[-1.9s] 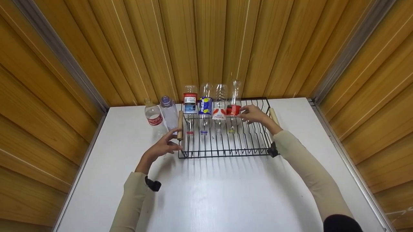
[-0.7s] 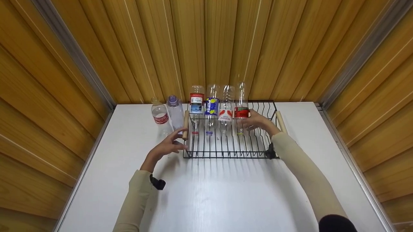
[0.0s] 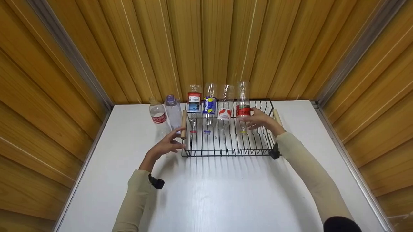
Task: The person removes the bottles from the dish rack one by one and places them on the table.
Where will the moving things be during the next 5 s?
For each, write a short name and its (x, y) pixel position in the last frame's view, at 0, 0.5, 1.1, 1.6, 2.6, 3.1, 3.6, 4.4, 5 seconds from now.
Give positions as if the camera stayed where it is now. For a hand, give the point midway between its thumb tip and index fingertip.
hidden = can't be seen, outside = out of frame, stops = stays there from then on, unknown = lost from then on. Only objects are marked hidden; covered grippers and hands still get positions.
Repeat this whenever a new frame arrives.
clear bottle with red label and yellow neck ring: (243, 108) (247, 108) (245, 107) (240, 107) (227, 132) (225, 139) (225, 140) (222, 140) (204, 136)
left hand: (189, 139) (189, 138) (189, 138) (189, 138) (188, 137) (187, 133) (204, 138) (207, 144) (190, 142)
right hand: (248, 117) (252, 117) (254, 116) (253, 117) (249, 133) (247, 137) (245, 139) (244, 138) (267, 131)

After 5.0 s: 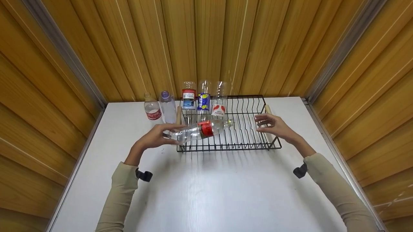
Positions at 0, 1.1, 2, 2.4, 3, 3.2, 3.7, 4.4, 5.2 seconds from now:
clear bottle with red label and yellow neck ring: (198, 131) (153, 109) (129, 114) (131, 118) (139, 120) stops
left hand: (185, 137) (157, 126) (142, 128) (143, 132) (147, 133) (147, 131) (147, 131) (133, 136) (163, 136)
right hand: (259, 126) (277, 125) stops

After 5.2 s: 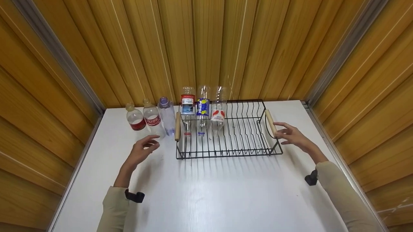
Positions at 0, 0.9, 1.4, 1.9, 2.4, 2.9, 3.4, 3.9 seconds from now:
left hand: (162, 143) (182, 142) stops
right hand: (279, 130) (280, 125) (267, 115) (240, 116) (230, 116) (228, 117) (226, 117) (231, 115)

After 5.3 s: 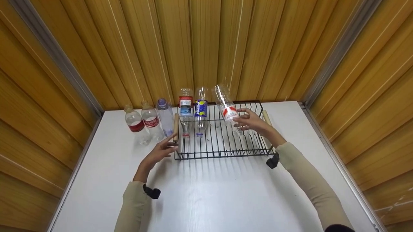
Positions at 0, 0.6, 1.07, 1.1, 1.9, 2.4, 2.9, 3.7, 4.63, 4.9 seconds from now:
clear bottle with white and red label: (228, 110) (223, 119) (222, 123) (222, 123) (219, 131) (217, 136) (215, 137) (209, 134) (181, 127) (170, 125)
left hand: (181, 142) (180, 142) (180, 143) (180, 143) (194, 133) (203, 140) (203, 141) (195, 139) (170, 139) (165, 138)
right hand: (239, 117) (238, 120) (239, 124) (239, 124) (237, 130) (235, 134) (234, 134) (245, 129) (272, 123) (273, 126)

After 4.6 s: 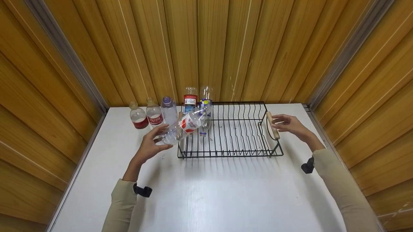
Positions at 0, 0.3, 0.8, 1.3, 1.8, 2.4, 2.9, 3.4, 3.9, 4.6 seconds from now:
clear bottle with white and red label: (185, 125) (174, 123) (162, 121) (145, 125) (130, 135) (127, 142) (123, 137) (124, 131) (124, 127) (125, 126)
left hand: (174, 137) (169, 136) (165, 136) (156, 138) (140, 147) (136, 152) (131, 148) (131, 142) (132, 139) (134, 139)

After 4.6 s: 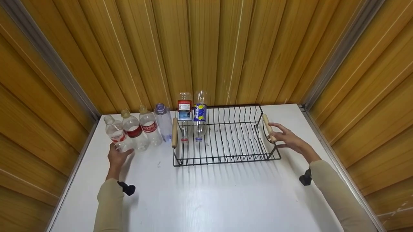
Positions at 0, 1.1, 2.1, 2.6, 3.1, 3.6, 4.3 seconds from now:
left hand: (127, 148) (136, 156) (181, 145) stops
right hand: (274, 130) (274, 130) (274, 130) (270, 116) (232, 120) (215, 124) (205, 126)

